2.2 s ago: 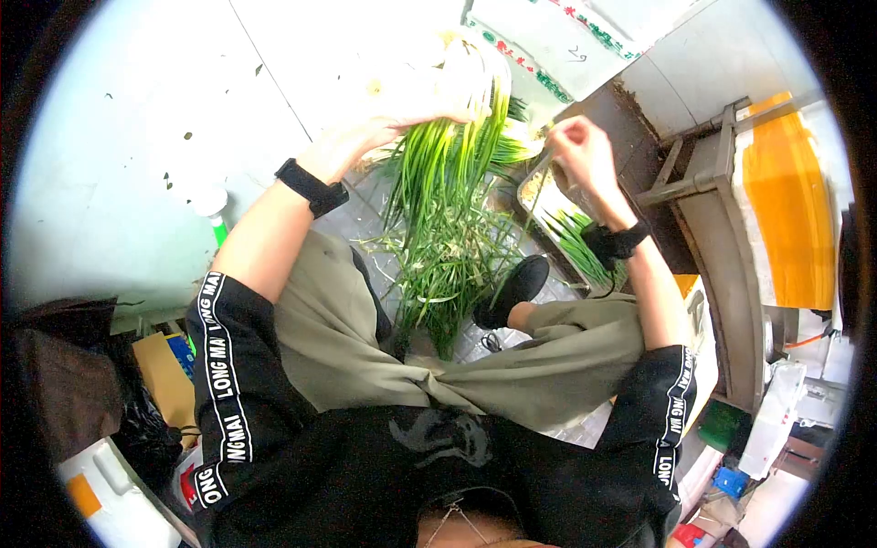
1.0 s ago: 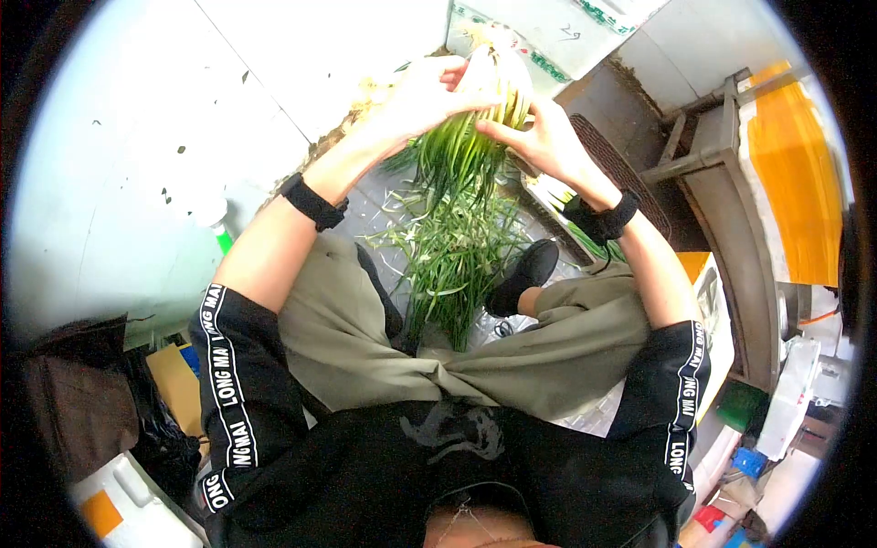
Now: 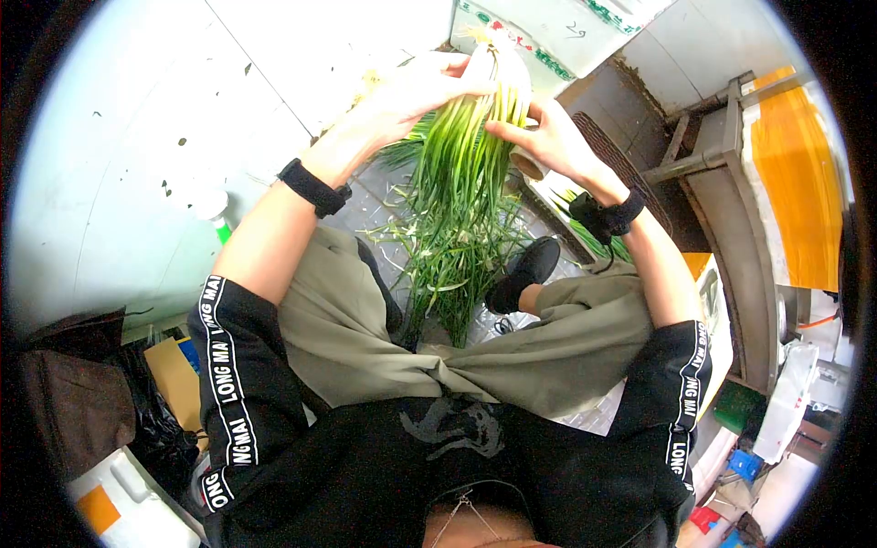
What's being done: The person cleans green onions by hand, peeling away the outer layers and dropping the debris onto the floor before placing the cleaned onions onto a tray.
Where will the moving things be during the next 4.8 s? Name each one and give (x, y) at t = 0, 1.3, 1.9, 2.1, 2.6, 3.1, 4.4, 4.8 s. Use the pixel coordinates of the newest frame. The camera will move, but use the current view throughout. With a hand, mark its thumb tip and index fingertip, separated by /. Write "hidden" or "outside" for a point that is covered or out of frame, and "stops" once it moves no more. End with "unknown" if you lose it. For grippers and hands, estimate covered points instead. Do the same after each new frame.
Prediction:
bunch of green onions: (474, 123) (476, 120) (466, 126) (467, 127) (461, 125) (456, 127) (458, 141) (467, 159)
left hand: (496, 83)/(499, 73) (489, 100)/(488, 81) (485, 95)/(488, 93) (485, 93)/(486, 91) (484, 100)/(481, 100) (481, 100)/(481, 100) (491, 111)/(484, 114) (491, 148)/(486, 143)
right hand: (490, 124)/(491, 107) (496, 122)/(492, 102) (502, 117)/(511, 77) (501, 121)/(496, 95) (491, 119)/(491, 105) (495, 111)/(502, 102) (505, 96)/(506, 84) (521, 40)/(531, 33)

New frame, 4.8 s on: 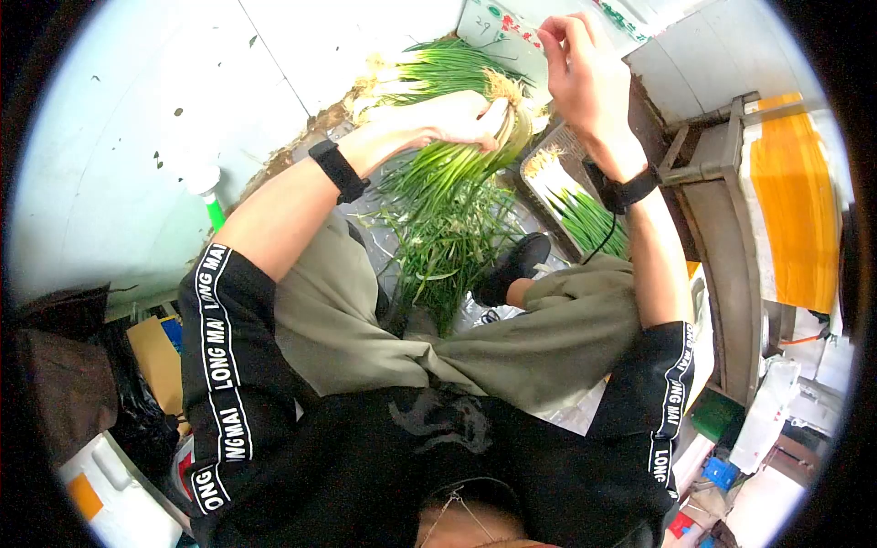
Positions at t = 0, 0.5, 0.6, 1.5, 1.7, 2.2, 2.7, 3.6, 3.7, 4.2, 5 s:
bunch of green onions: (469, 148) (446, 106) (448, 103) (486, 101) (475, 89) (495, 105) (490, 97) (490, 116) (493, 118) (493, 127) (502, 125)
left hand: (495, 139)/(489, 134) (474, 76)/(479, 81) (475, 77)/(480, 80) (490, 68)/(487, 56) (474, 49)/(483, 40) (481, 43)/(495, 39) (494, 50)/(501, 45) (500, 81)/(497, 62) (499, 93)/(499, 71) (503, 95)/(508, 76) (510, 96)/(508, 66)
right hand: (538, 35)/(548, 30) (527, 162)/(530, 154) (528, 169)/(525, 155) (487, 92)/(496, 81) (501, 88)/(502, 64) (522, 92)/(527, 85) (506, 105)/(516, 89) (513, 93)/(508, 78) (521, 90)/(515, 77) stops

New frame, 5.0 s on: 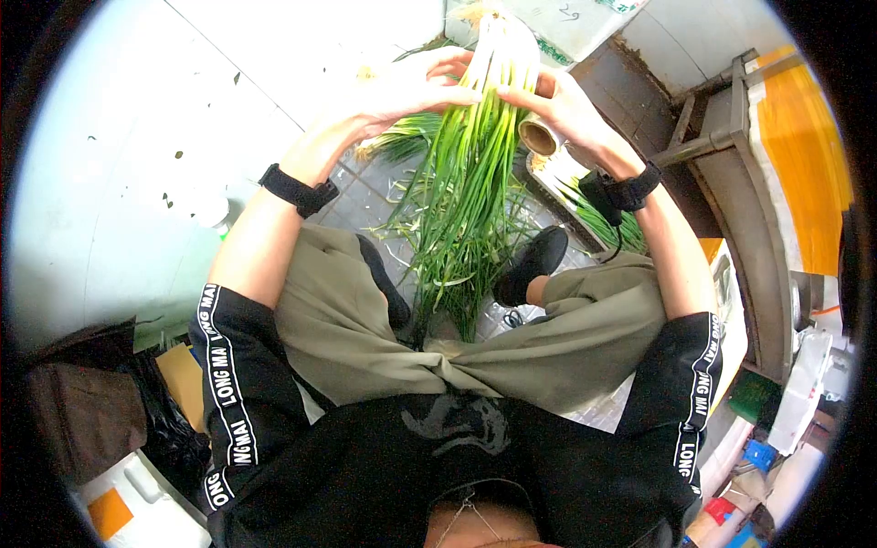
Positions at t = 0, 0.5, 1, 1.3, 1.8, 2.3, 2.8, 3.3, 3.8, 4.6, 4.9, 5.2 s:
bunch of green onions: (485, 123) (485, 125) (471, 118) (463, 117) (457, 119) (455, 117) (446, 108) (427, 100) (428, 106) (462, 117) (459, 112) (465, 109)
left hand: (483, 92)/(483, 62) (493, 100)/(497, 74) (460, 72)/(472, 71) (458, 66)/(462, 67) (464, 68)/(467, 71) (460, 64)/(466, 71) (439, 65)/(443, 66) (413, 53)/(422, 60) (410, 42)/(425, 47) (466, 63)/(465, 44) (455, 57)/(448, 46) (459, 45)/(443, 40)
right hand: (501, 89)/(494, 79) (494, 92)/(490, 74) (496, 100)/(511, 68) (477, 126)/(481, 110) (469, 127)/(476, 117) (480, 121)/(482, 113) (504, 154)/(513, 149) (523, 171)/(527, 165) (508, 169)/(506, 164) (457, 134)/(471, 84) (479, 122)/(468, 82) (491, 115)/(471, 91)

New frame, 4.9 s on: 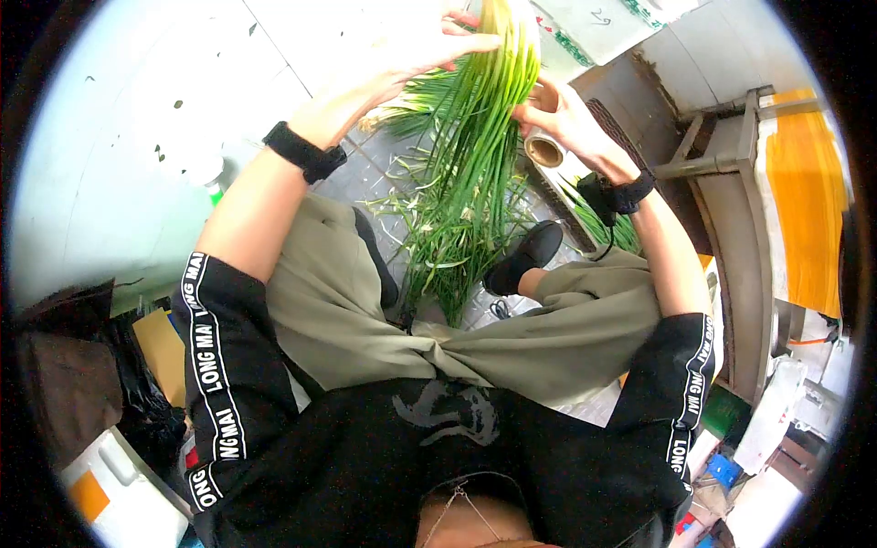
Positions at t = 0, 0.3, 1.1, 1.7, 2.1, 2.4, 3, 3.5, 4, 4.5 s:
bunch of green onions: (493, 93) (500, 92) (478, 85) (468, 87) (464, 84) (461, 83) (463, 86) (470, 96) (450, 94) (418, 80)
left hand: (505, 38)/(493, 27) (508, 27)/(486, 20) (508, 17)/(497, 24) (494, 13)/(500, 26) (494, 14)/(500, 25) (492, 13)/(500, 24) (493, 12)/(502, 23) (512, 34)/(503, 33) (471, 9)/(474, 15) (442, 16)/(438, 20)
right hand: (512, 107)/(503, 66) (526, 102)/(506, 75) (514, 89)/(513, 76) (500, 96)/(515, 71) (527, 88)/(524, 75) (528, 86)/(521, 78) (524, 90)/(517, 85) (502, 81)/(512, 76) (524, 106)/(536, 112) (504, 186)/(508, 181)

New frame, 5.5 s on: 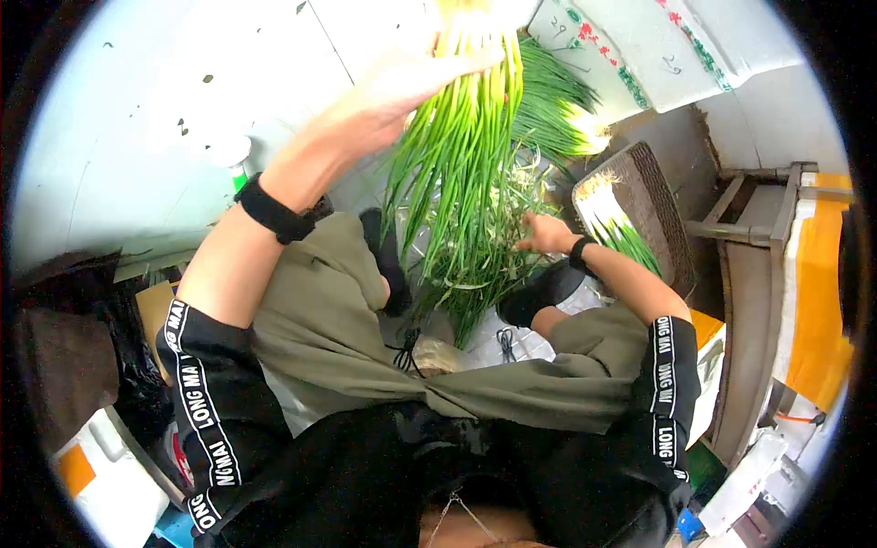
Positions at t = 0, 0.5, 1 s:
bunch of green onions: (466, 116) (509, 131) (532, 150)
left hand: (498, 53)/(504, 47) (564, 92)/(550, 73) (581, 121)/(571, 109)
right hand: (518, 242)/(527, 220) (586, 117)/(592, 110) (610, 87)/(629, 77)

